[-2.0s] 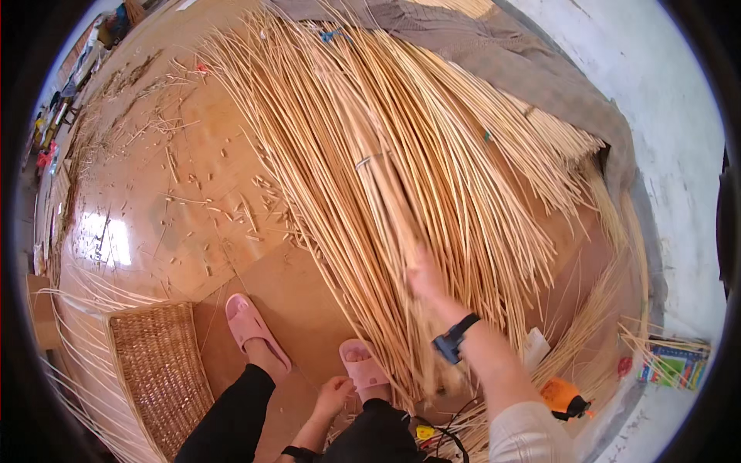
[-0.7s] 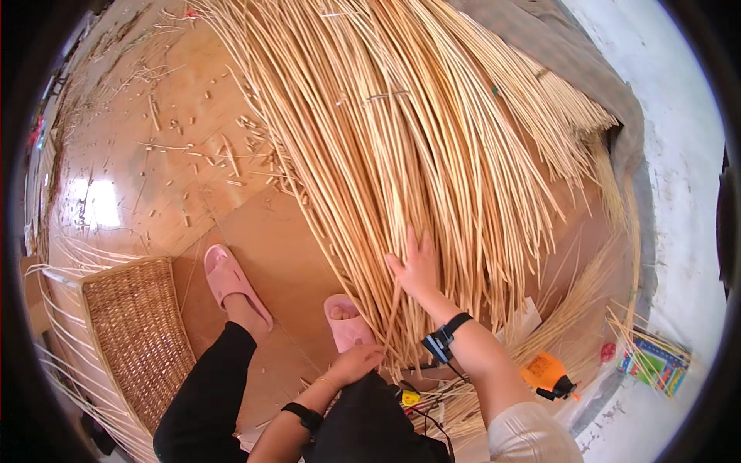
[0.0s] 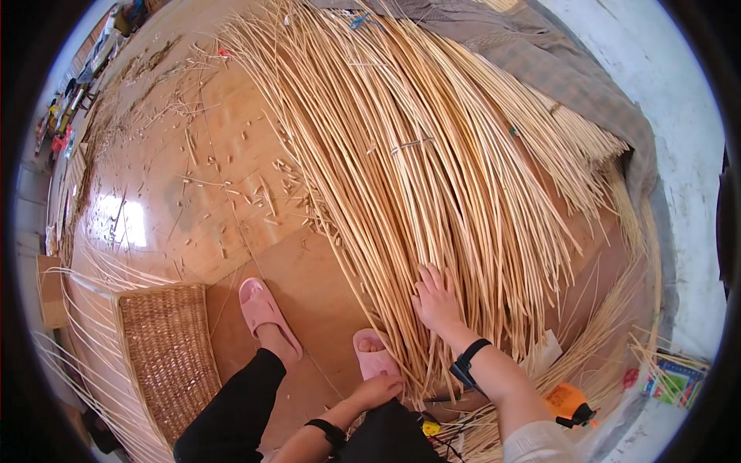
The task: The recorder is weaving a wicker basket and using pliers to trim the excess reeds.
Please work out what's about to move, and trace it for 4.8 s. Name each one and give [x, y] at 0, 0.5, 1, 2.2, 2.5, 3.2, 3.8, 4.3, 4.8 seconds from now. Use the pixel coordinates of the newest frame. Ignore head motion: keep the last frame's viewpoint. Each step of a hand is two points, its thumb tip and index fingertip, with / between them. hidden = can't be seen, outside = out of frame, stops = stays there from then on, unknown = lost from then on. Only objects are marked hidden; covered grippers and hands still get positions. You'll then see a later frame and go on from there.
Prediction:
left hand: [400, 387]/[401, 385] [394, 389]/[398, 383] [395, 388]/[399, 383] [334, 380]/[335, 377] [331, 362]/[333, 359] outside outside outside [337, 385]/[332, 399]
right hand: [417, 296]/[420, 282] [423, 286]/[417, 272] [426, 267]/[424, 250] [446, 259]/[453, 232] [412, 280]/[405, 270] [427, 429]/[423, 418] outside outside [417, 285]/[426, 267]

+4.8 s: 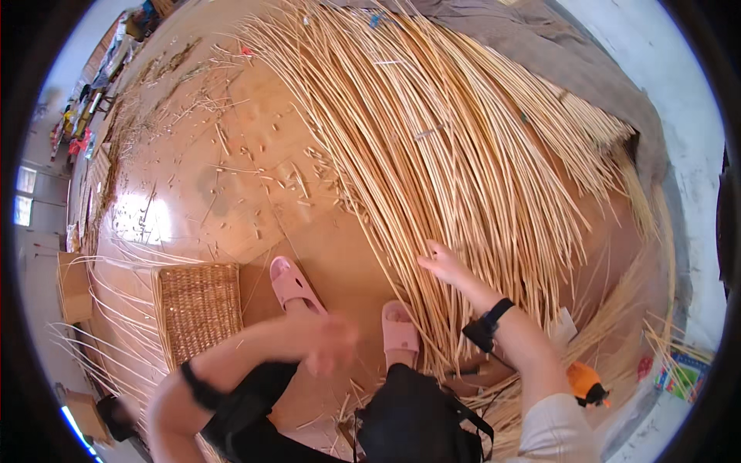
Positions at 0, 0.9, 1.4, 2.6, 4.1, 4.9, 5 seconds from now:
reed bundle with grey band: [432, 133] [432, 133] [432, 133] [406, 133] [416, 132] stops
bundle of long thick reeds: [373, 185] [373, 185] [359, 183] [334, 185] [305, 194] stops
white tie string: hidden hidden hidden [354, 151] hidden [298, 155] [304, 156]
left hand: [348, 346]/[342, 361] [376, 244]/[373, 242] [381, 264]/[369, 262] [381, 267]/[368, 263] [313, 262]/[363, 261] [321, 260]/[344, 257] [323, 259]/[346, 256]
right hand: [418, 257]/[425, 241] [402, 325]/[397, 332] [408, 249]/[417, 233] [433, 223]/[430, 211] [357, 321]/[378, 277] [388, 267]/[370, 279] [387, 266]/[370, 275]

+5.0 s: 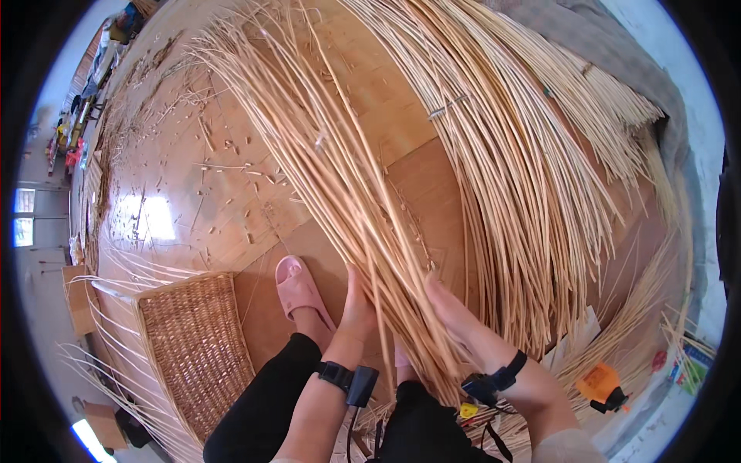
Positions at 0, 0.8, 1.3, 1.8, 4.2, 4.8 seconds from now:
bundle of long thick reeds: [330, 191] [124, 162] hidden hidden hidden hidden
white tie string: [321, 141] [92, 103] hidden hidden hidden hidden
left hand: [349, 264]/[377, 258] [286, 311]/[324, 271] unknown
right hand: [427, 276]/[406, 283] [381, 385]/[373, 343] unknown

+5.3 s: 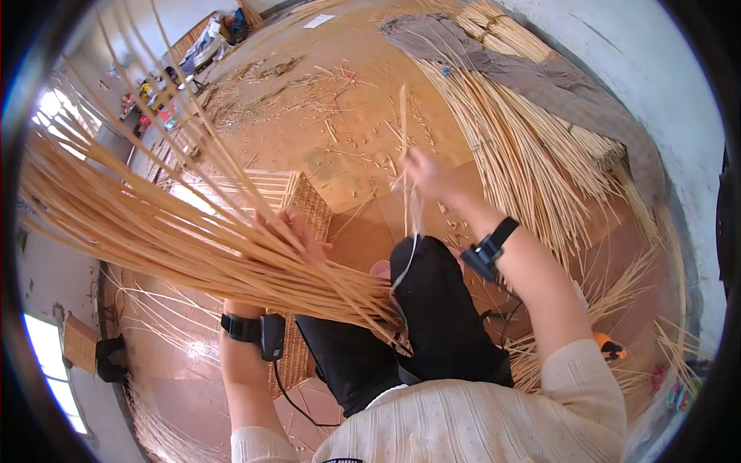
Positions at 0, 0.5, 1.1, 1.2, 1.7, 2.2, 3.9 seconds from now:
bundle of long thick reeds: [203, 249] [231, 267] [276, 264] [232, 261] [140, 152] [110, 109] [124, 336]
white tie string: [413, 214] [624, 171] [634, 377] hidden hidden hidden hidden
short reed piece: [404, 160] [596, 171] [669, 342] hidden hidden hidden hidden
left hand: [258, 207]/[291, 224] [243, 218]/[279, 229] [249, 182]/[271, 217] [254, 174]/[276, 208] [268, 185]/[317, 196] [279, 191]/[326, 218] [208, 211]/[247, 244]
right hand: [404, 155]/[406, 157] [652, 129]/[644, 135] [654, 341]/[648, 344] [626, 374]/[621, 376] [522, 257]/[519, 249] unknown

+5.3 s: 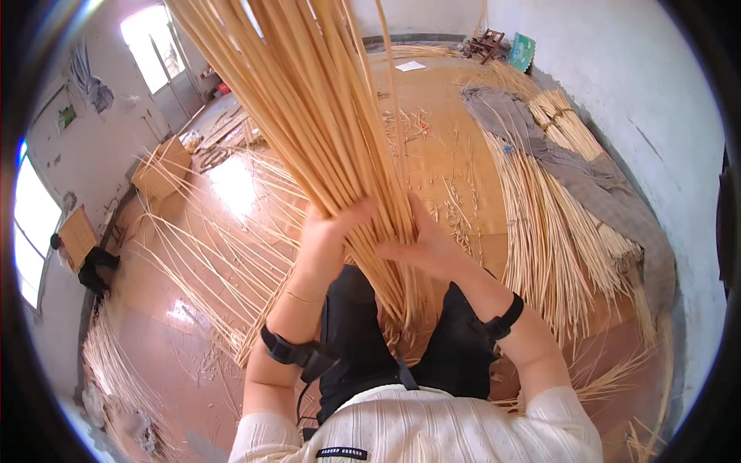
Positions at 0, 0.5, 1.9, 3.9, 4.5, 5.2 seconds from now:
bundle of long thick reeds: [318, 145] [348, 97] [343, 80] [308, 148] [306, 114] [296, 95]
single long reed: hidden hidden hidden hidden [394, 101] [472, 122]
left hand: [359, 193]/[357, 175] [380, 97]/[362, 84] [301, 92]/[362, 86] [304, 130]/[322, 102] [314, 126]/[338, 113] [338, 134]/[339, 131]
right hand: [378, 242]/[386, 184] [372, 154]/[386, 108] [356, 162]/[383, 121] [648, 101]/[647, 89] [395, 199]/[384, 188] [388, 206]/[385, 191]

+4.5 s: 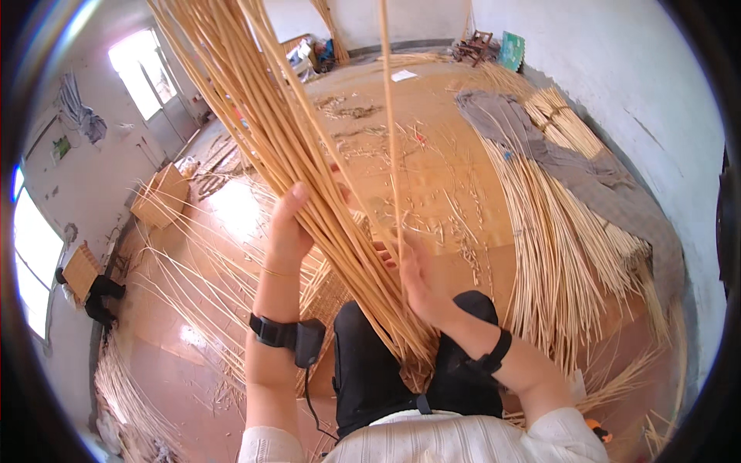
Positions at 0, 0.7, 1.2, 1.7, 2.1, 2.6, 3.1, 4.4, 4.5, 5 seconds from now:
bundle of long thick reeds: [292, 168] [278, 146] [295, 166] [302, 181] [294, 148] [272, 118] [279, 108] [311, 178] [313, 178] [295, 179]
single long reed: [393, 139] [483, 157] [536, 172] [555, 202] hidden hidden hidden hidden hidden hidden
single long reed: hidden hidden hidden hidden [360, 135] [524, 106] hidden hidden hidden hidden
left hand: [302, 187]/[329, 159] [331, 192]/[332, 182] [320, 189]/[336, 181] [313, 188]/[330, 168] [330, 192]/[343, 178] [329, 193]/[344, 174] [338, 210]/[358, 196] [359, 223]/[359, 199] [345, 218]/[340, 191] [355, 234]/[345, 212]
right hand: [402, 255]/[388, 238] [394, 262]/[390, 244] [486, 273]/[469, 281] [592, 70]/[586, 69] [397, 252]/[386, 243] [483, 217]/[474, 221] [390, 268]/[378, 259] [362, 286]/[382, 211] [350, 283]/[371, 204] [338, 258]/[349, 204]

